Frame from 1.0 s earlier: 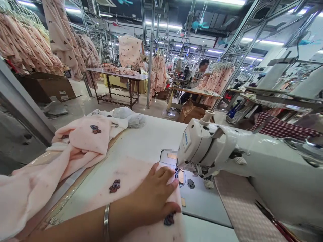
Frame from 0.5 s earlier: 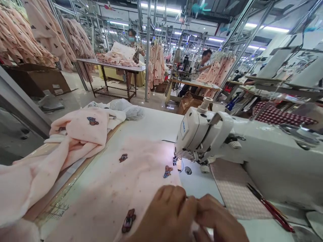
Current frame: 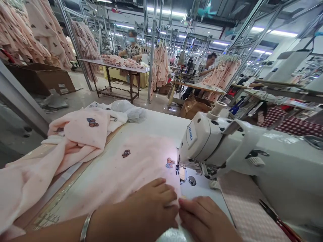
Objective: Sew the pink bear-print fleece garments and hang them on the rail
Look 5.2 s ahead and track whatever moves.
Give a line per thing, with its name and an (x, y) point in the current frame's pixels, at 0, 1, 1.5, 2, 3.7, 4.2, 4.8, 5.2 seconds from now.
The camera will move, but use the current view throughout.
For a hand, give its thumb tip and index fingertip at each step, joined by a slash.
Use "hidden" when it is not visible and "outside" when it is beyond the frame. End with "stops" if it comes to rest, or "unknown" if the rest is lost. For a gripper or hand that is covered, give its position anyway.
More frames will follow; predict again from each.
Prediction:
pink bear-print fleece garment: (119, 175) (97, 198) hidden hidden (117, 190) (118, 183) (117, 169) (122, 166)
left hand: (179, 222)/(174, 213) (169, 188)/(166, 182) unknown

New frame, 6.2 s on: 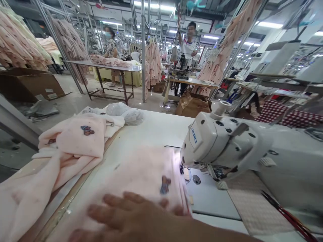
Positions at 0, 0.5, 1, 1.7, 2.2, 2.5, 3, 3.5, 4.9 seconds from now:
pink bear-print fleece garment: (124, 182) (105, 177) (101, 188) (113, 185) (106, 175) (111, 169) (121, 211) (119, 201) (122, 186)
right hand: outside/(92, 221) (137, 229)/(135, 214) (193, 196)/(181, 196) (197, 180)/(196, 185) unknown

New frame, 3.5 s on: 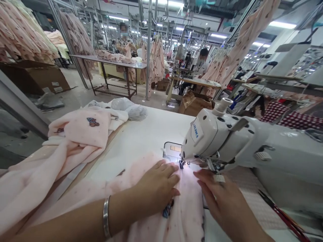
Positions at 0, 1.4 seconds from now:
pink bear-print fleece garment: (121, 188) (124, 176)
left hand: (179, 191)/(180, 183) (183, 174)/(180, 158)
right hand: (203, 185)/(194, 176) (192, 184)/(192, 169)

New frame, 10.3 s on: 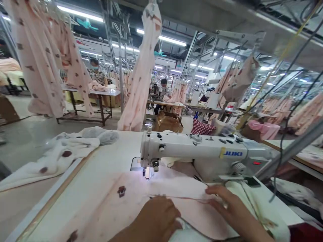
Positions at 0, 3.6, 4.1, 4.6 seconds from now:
pink bear-print fleece garment: (134, 205) (124, 238) (105, 231) (113, 239)
left hand: (176, 221)/(175, 218) (144, 193)/(145, 176) (141, 220)/(143, 200) (135, 185)/(139, 173)

